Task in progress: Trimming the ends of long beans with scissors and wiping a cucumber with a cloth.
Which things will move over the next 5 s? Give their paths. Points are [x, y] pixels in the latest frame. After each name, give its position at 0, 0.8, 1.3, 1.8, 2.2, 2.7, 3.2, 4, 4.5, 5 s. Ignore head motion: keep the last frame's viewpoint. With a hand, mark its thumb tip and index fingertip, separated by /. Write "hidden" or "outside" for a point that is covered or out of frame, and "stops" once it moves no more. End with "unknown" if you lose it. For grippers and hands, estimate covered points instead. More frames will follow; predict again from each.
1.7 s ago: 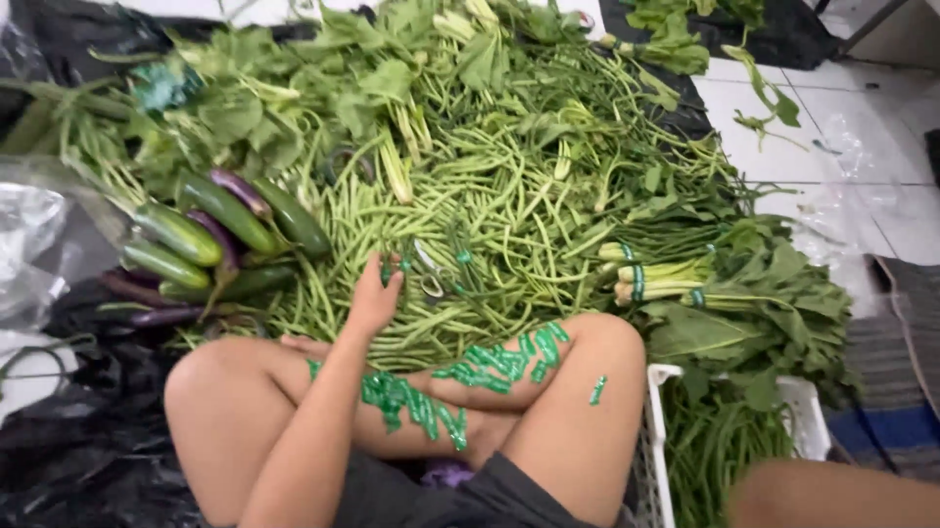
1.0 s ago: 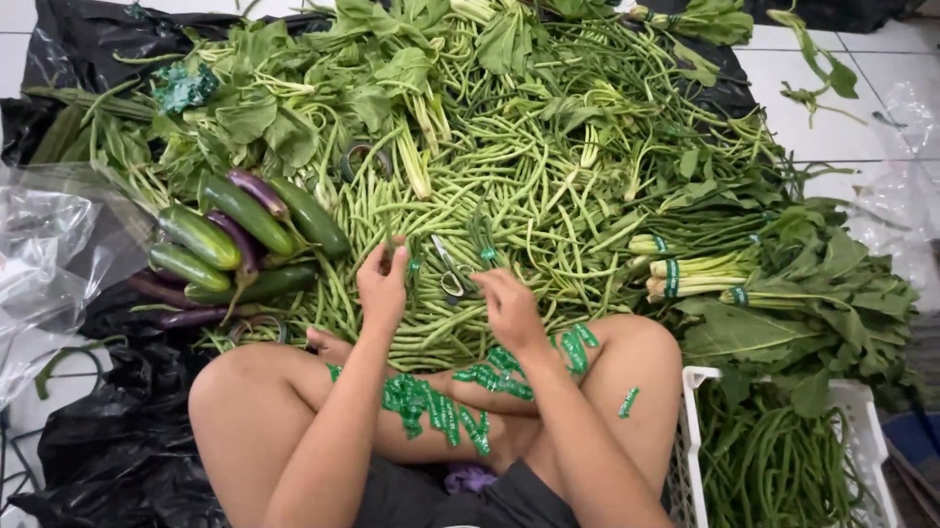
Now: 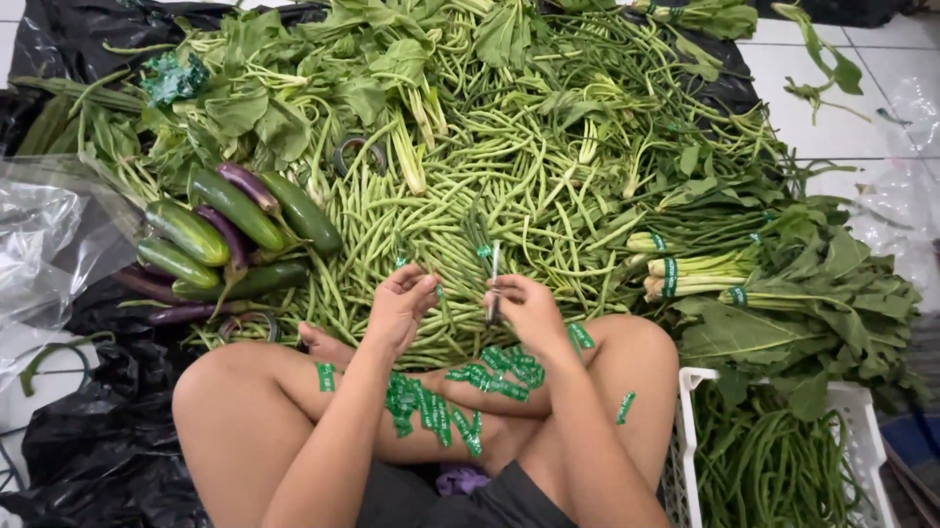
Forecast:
scissors: [493, 287] [481, 308] [487, 291] [482, 298] [482, 303] [477, 306] [490, 286] [497, 284] [493, 293] [481, 313]
thin bundle of long beans: [436, 290] [450, 298] [441, 263] [425, 131] [427, 126] [425, 114] [444, 255] [402, 238] [417, 261] [434, 264]
left hand: [431, 281]/[424, 270] [444, 289]/[428, 283] [451, 277]/[452, 269] [433, 166]/[439, 155] [439, 180]/[433, 147] [408, 176]/[408, 158] [431, 273]/[420, 268] [395, 265]/[402, 258] [434, 282]/[436, 259] [443, 284]/[443, 265]
right hand: [491, 300]/[489, 285] [458, 319]/[479, 301] [468, 298]/[482, 285] [473, 307]/[479, 293] [471, 309]/[476, 295] [468, 312]/[473, 299] [474, 289]/[486, 283] [483, 289]/[496, 282] [480, 292]/[485, 286] [475, 321]/[465, 311]

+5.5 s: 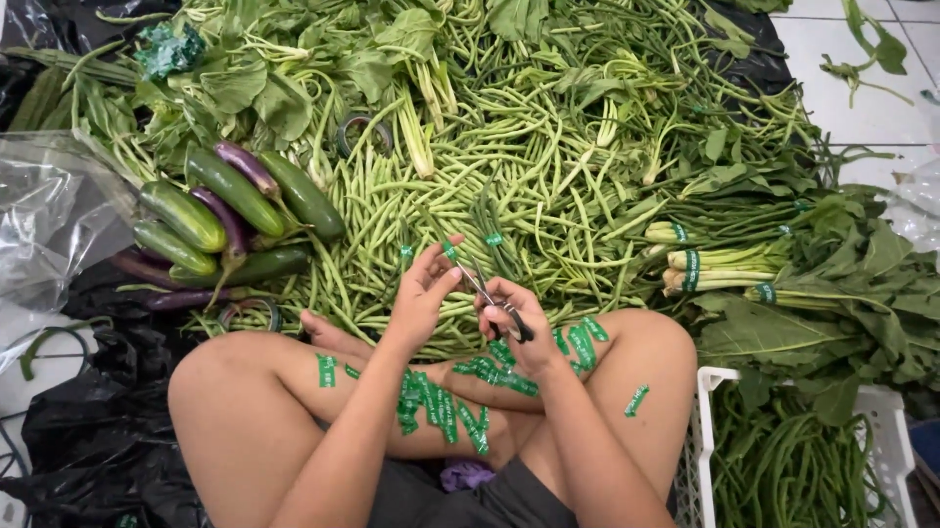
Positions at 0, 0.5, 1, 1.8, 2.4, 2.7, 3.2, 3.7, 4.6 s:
thin bundle of long beans: [448, 251] [456, 256] [458, 253] [468, 265] [457, 256] [454, 256] [460, 261] [465, 261] [471, 263]
left hand: [457, 271]/[457, 236] [463, 280]/[467, 244] [468, 284]/[473, 247] [462, 278]/[466, 257] [461, 276]/[450, 251] [461, 276]/[446, 252] [473, 285]/[458, 267] [471, 282]/[462, 266] [471, 283]/[469, 266]
right hand: [487, 311]/[478, 301] [487, 317]/[483, 305] [479, 321]/[482, 308] [495, 310]/[495, 294] [489, 318]/[491, 308] [493, 319]/[494, 311] [498, 317]/[499, 309] [481, 322]/[486, 308] [492, 301]/[494, 291]

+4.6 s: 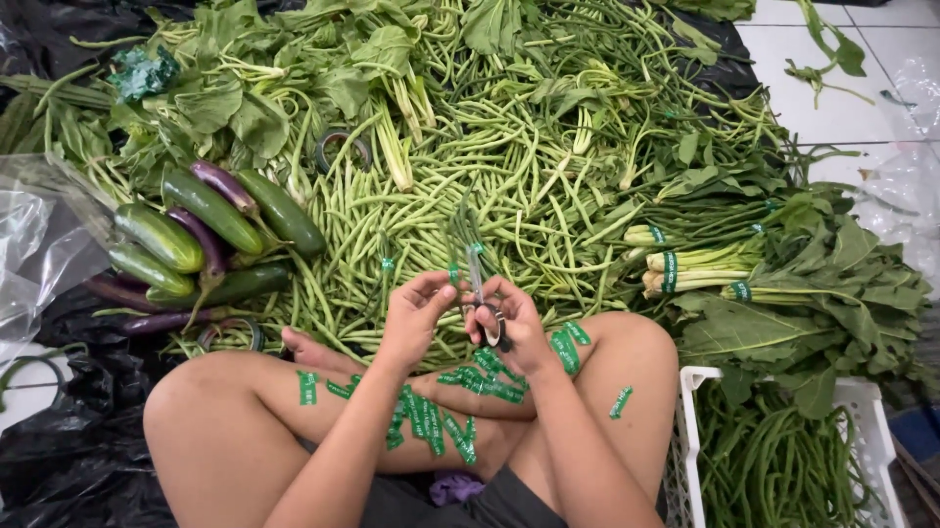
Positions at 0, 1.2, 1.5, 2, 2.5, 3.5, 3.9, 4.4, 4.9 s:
scissors: [486, 305] [453, 269] stops
left hand: [455, 292]/[452, 276] [468, 290]/[458, 281] [461, 294]/[460, 280] [453, 279]/[460, 280] [437, 274]/[439, 274] [374, 254]/[390, 255] [371, 256]/[389, 255] [373, 255]/[391, 257] [376, 255]/[408, 256]
right hand: [475, 309]/[477, 299] [457, 283]/[468, 276] [468, 277]/[472, 276] [466, 280]/[460, 280] [480, 275]/[464, 266] [403, 391]/[401, 383] [394, 365]/[396, 360] [378, 423]/[373, 407] [400, 369]/[387, 346]

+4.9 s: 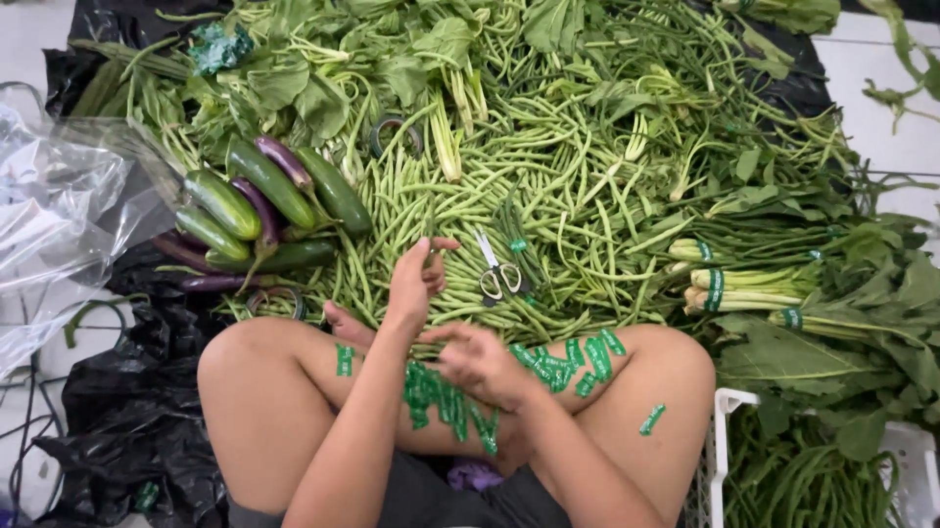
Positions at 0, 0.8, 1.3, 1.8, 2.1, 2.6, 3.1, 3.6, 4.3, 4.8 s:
scissors: [495, 268] [495, 268] [495, 268] [495, 268] [495, 268] [495, 268] [502, 278] [505, 300] [517, 393] [534, 361]
small bundle of folded long beans: [430, 249] [430, 249] [430, 249] [441, 258] [447, 263] [481, 268] [462, 263] [454, 281] [469, 323] [497, 308]
left hand: [422, 241]/[453, 245] [463, 284]/[451, 249] [447, 285]/[441, 250] [406, 276]/[433, 250] [430, 277]/[454, 279] [480, 287]/[469, 257] [460, 262]/[449, 247] [445, 266]/[454, 264] [471, 338]/[473, 305] [490, 305]/[502, 281]
right hand: [437, 356]/[425, 332] [660, 321]/[666, 316] [748, 417]/[799, 381] [534, 399]/[546, 338] [535, 342]/[545, 300] [509, 307]/[499, 273] [504, 287]/[516, 278] [493, 320]/[497, 290] [513, 393]/[505, 381] [542, 354]/[524, 348]

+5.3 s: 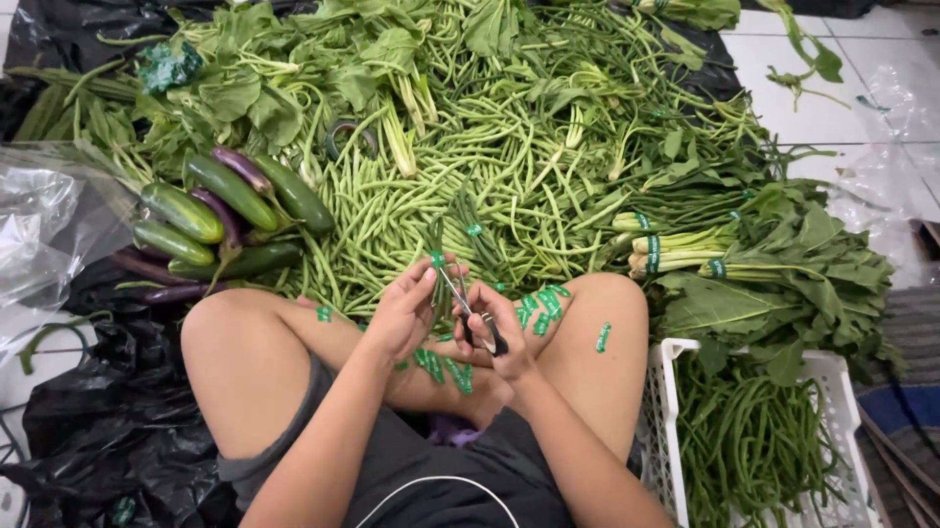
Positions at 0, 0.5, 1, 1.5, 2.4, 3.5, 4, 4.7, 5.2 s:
scissors: [472, 312] [474, 311] [462, 325] [477, 304] [467, 229] [476, 234] stops
left hand: [431, 270]/[447, 256] [438, 280]/[452, 266] [431, 276]/[447, 261] [459, 289]/[460, 274] [436, 281]/[444, 279] [417, 272]/[446, 265] [411, 268]/[447, 277] [451, 286]/[459, 297] [448, 273]/[455, 292]
right hand: [470, 316]/[460, 314] [476, 312]/[467, 312] [452, 329]/[455, 310] [476, 314]/[465, 302] [467, 257]/[463, 243] [454, 303]/[462, 269] [457, 303]/[459, 286] [454, 286]/[457, 286] [456, 282]/[454, 283]

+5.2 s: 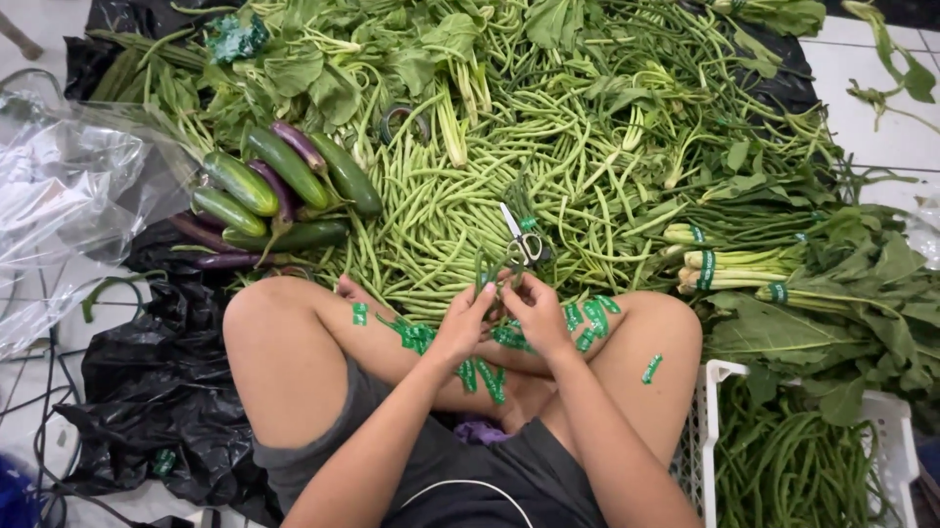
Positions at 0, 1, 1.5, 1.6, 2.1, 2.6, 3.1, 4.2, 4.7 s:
small bundle of folded long beans: [495, 282] [515, 296] [512, 318] [513, 318] [523, 326] [538, 351] [523, 321] [533, 392] hidden
piece of green tape: hidden hidden hidden hidden hidden [521, 327] [613, 274] [553, 429] [668, 392]
left hand: [494, 280]/[499, 300] [507, 323]/[510, 284] [509, 331]/[518, 308] [509, 333]/[517, 318] [514, 343]/[510, 345] [522, 357]/[510, 359] [511, 344]/[519, 346] [543, 419]/[525, 436] unknown
right hand: [499, 289]/[497, 290] [526, 286]/[533, 250] [517, 320]/[522, 316] [520, 319]/[524, 318] [525, 319]/[536, 326] [532, 338]/[538, 342] [611, 274]/[602, 270] [561, 407]/[553, 371] [673, 373]/[658, 390]

